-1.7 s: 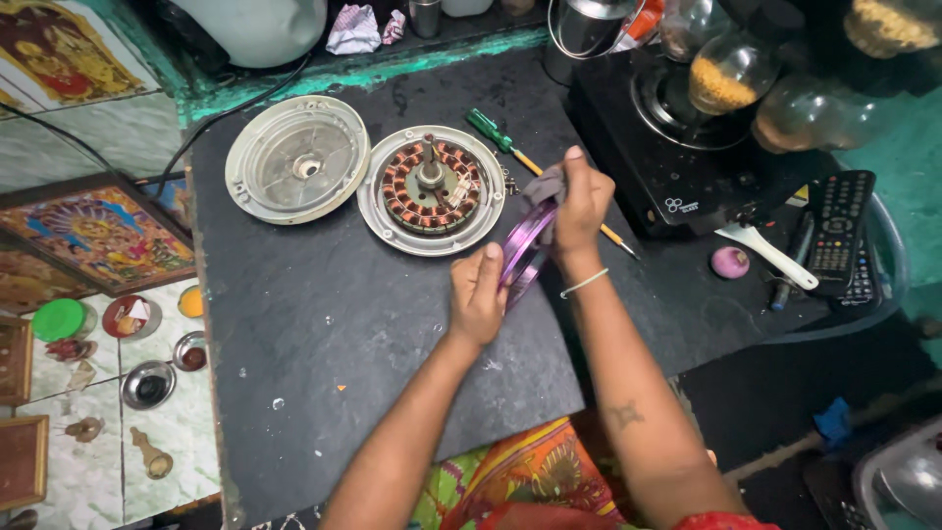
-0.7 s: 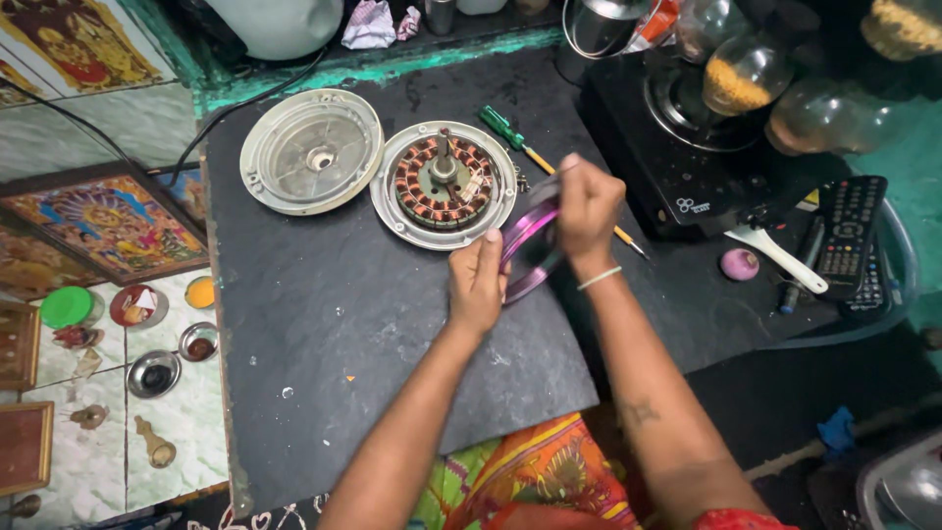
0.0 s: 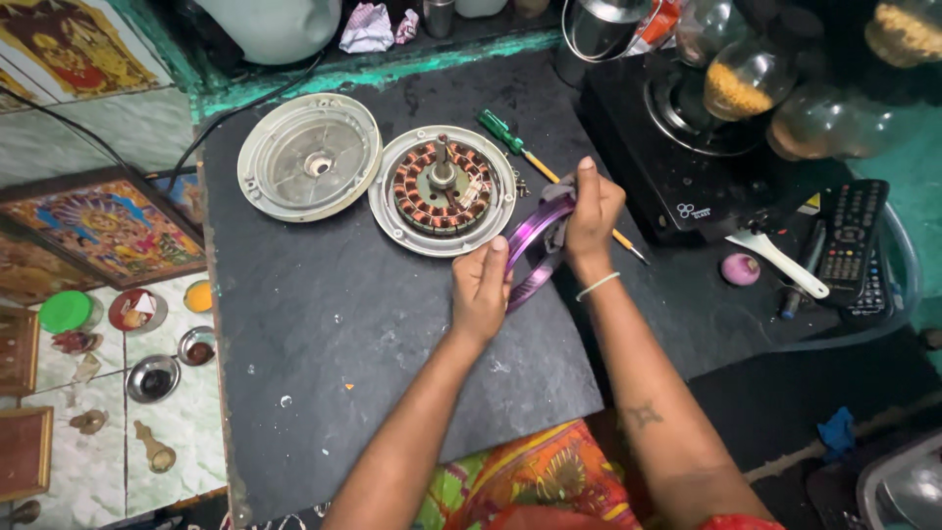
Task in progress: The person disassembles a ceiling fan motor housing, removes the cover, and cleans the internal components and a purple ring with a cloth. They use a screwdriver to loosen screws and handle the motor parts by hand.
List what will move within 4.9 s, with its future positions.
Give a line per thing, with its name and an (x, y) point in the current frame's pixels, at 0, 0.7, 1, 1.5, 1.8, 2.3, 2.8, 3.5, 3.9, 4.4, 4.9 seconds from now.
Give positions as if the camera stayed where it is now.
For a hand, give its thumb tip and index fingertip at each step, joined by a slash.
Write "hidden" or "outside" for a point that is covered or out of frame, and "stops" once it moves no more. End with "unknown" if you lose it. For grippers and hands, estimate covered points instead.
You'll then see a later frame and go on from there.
purple metal ring: (537, 247) (530, 259) (530, 258) (548, 247) (533, 238) (530, 244) (551, 254) (576, 233) (590, 211) (578, 227) (577, 209)
grey cleaning cloth: (559, 203) (540, 198) (585, 224) (554, 258) (534, 280) (494, 334) (514, 338) (531, 318) (538, 316) (533, 316) (524, 319)
left hand: (496, 240)/(509, 277) (506, 247)/(507, 285) (490, 240)/(496, 274) (507, 245)/(506, 272) (497, 247)/(514, 242) (487, 231)/(507, 228) (547, 232)/(538, 179) (583, 204)/(578, 156) (609, 212)/(601, 161) (608, 194)/(588, 157) (607, 200)/(589, 166)
right hand: (588, 158)/(560, 193) (565, 170)/(545, 199) (613, 187)/(615, 199) (508, 308)/(509, 288) (559, 232)/(525, 235) (501, 326)/(497, 296) (514, 331)/(521, 301) (536, 292)/(538, 267) (542, 293)/(541, 272) (533, 300)/(541, 275) (534, 289)/(549, 290)

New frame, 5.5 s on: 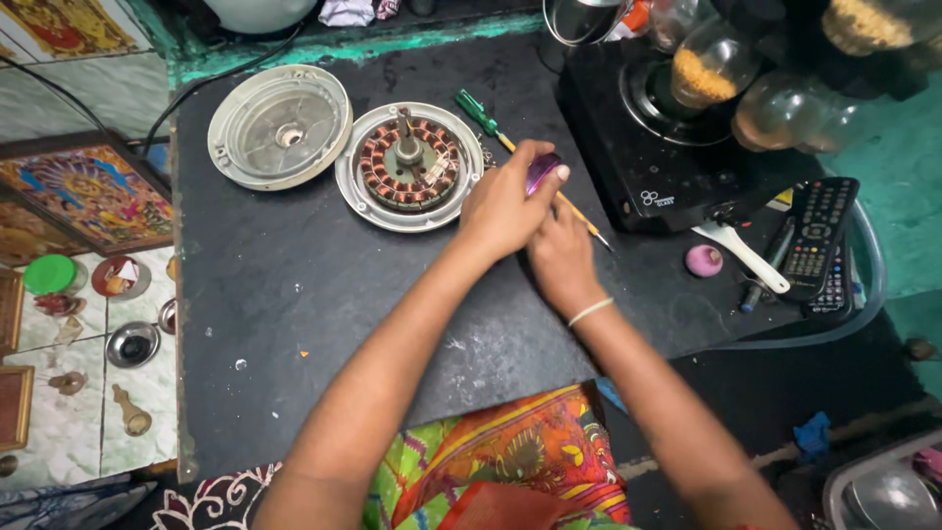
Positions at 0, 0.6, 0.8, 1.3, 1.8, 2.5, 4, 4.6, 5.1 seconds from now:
purple metal ring: (539, 180) (529, 206) (526, 216) (518, 212) (513, 240) (514, 225) (473, 240) (488, 233) (486, 227)
grey cleaning cloth: (490, 257) (509, 200) (535, 188) (589, 160) (542, 223) (543, 213) (477, 189) (485, 183) (491, 179)
left hand: (561, 171)/(545, 147) (517, 205)/(517, 209) (514, 201)/(520, 222) (497, 208)/(502, 237) (471, 241)/(465, 273) (474, 231)/(475, 267) (459, 222)/(464, 260) (450, 215)/(456, 255) (466, 215)/(473, 254)
right hand: (534, 238)/(528, 219) (519, 201)/(509, 181) (539, 145)/(515, 152) (628, 98)/(592, 126) (570, 155)/(533, 202) (561, 149)/(533, 187) (453, 171)/(475, 185) (505, 152)/(512, 182) (484, 143)/(492, 172)

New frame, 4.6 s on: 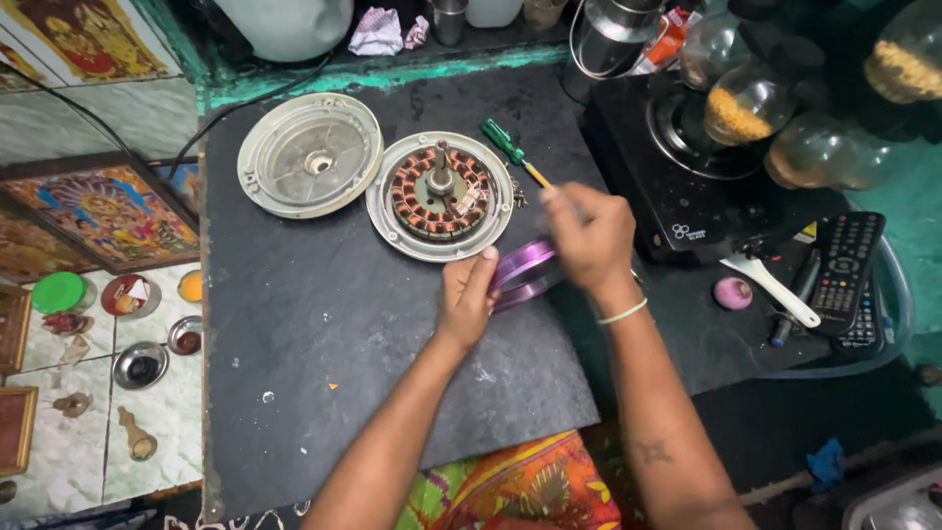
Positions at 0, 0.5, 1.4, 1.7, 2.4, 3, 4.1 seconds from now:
grey cleaning cloth: (527, 225) (533, 221) (559, 235) (577, 214) (568, 216) (485, 261) (515, 285)
left hand: (485, 252)/(490, 292) (503, 253)/(508, 292) (466, 250)/(474, 286) (477, 252)/(482, 293) (488, 262)/(496, 298) (481, 268)/(497, 298) (466, 242)/(473, 278)
right hand: (548, 194)/(551, 222) (529, 186)/(534, 213) (562, 181)/(557, 206) (571, 189)/(560, 214) (601, 166)/(554, 214) (457, 266)/(502, 260) (505, 316)/(511, 293)

